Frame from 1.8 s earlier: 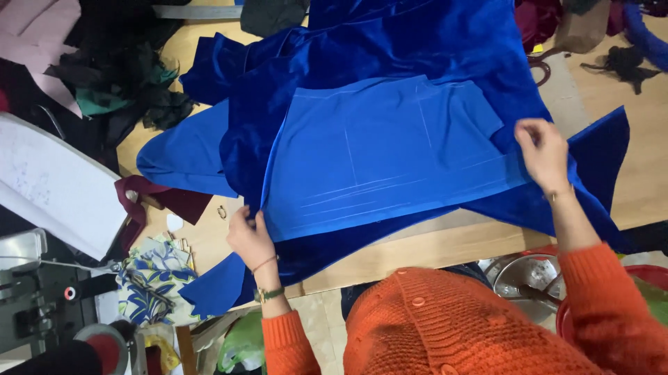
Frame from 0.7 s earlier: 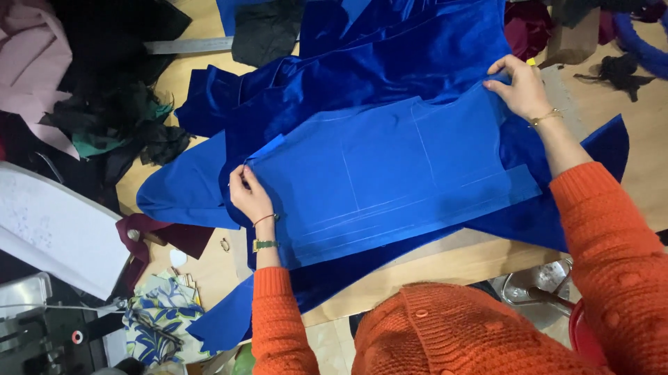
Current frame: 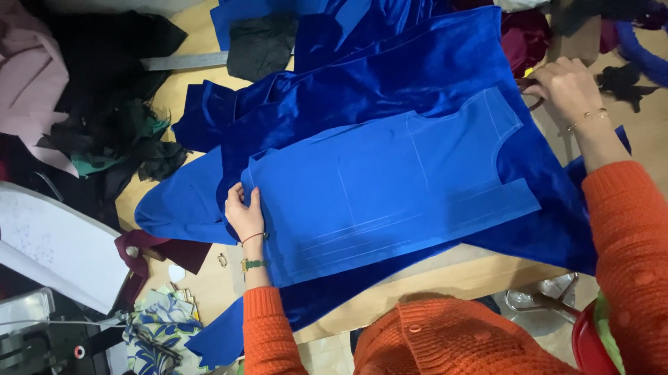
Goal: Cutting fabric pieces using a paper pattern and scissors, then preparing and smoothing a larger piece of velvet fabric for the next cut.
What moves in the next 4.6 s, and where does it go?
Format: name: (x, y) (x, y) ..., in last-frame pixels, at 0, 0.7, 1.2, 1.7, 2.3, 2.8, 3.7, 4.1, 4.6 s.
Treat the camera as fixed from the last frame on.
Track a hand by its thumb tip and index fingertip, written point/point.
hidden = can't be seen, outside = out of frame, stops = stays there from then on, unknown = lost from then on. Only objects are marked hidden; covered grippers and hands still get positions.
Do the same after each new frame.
scissors with dark red handles: (532, 93) (517, 72) (530, 73) stops
left hand: (255, 188)/(242, 183) (259, 179)/(248, 197) (246, 180)/(247, 180) (237, 183)/(237, 180) (345, 209)/(324, 187) (388, 220)/(373, 189) (344, 240)/(316, 222) (291, 265)/(261, 258) (259, 281)/(256, 287)
right hand: (523, 90)/(542, 80) (524, 71)/(524, 53) (414, 116)/(416, 107) (416, 111)/(416, 104) (506, 106)/(508, 102) (495, 105)/(504, 106) (445, 172)/(464, 137) (537, 153)/(573, 133) (503, 181)/(521, 159)

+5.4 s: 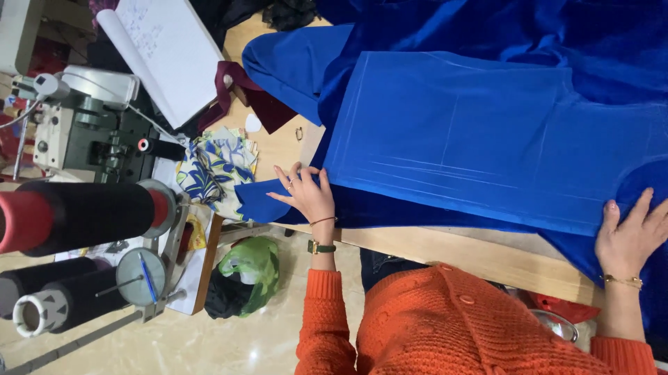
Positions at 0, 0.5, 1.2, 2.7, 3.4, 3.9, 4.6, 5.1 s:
left hand: (321, 170)/(320, 176) (436, 185)/(416, 147) (393, 158)/(365, 131) (564, 279)/(572, 266) (501, 199)/(507, 188) (500, 157)/(497, 123) (491, 173)/(473, 139) (366, 174)/(333, 159)
right hand: (613, 204)/(651, 190) (619, 206)/(658, 194) (607, 208)/(648, 192) outside (608, 203)/(628, 178) (581, 149)/(625, 122) (664, 161)/outside (550, 193)/(578, 162)

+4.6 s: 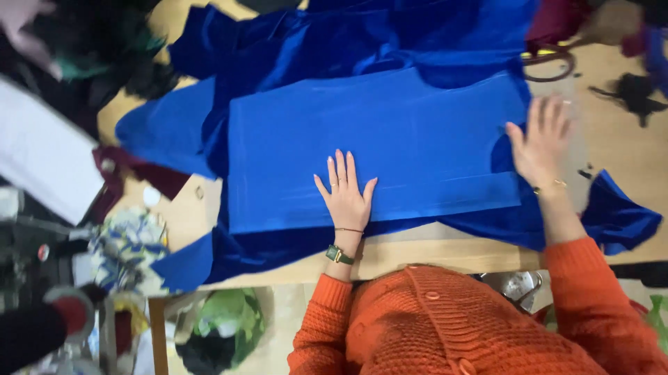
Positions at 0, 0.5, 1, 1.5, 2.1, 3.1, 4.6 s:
left hand: (375, 177)/(349, 153) (269, 211)/(234, 207) (281, 182)/(255, 166) (297, 195)/(265, 178) (448, 221)/(437, 183) (488, 220)/(483, 186) (484, 195)/(488, 173)
right hand: (508, 125)/(536, 98) (427, 181)/(441, 147) (428, 178)/(447, 146) (491, 191)/(522, 166) (524, 203)/(551, 177) outside unknown

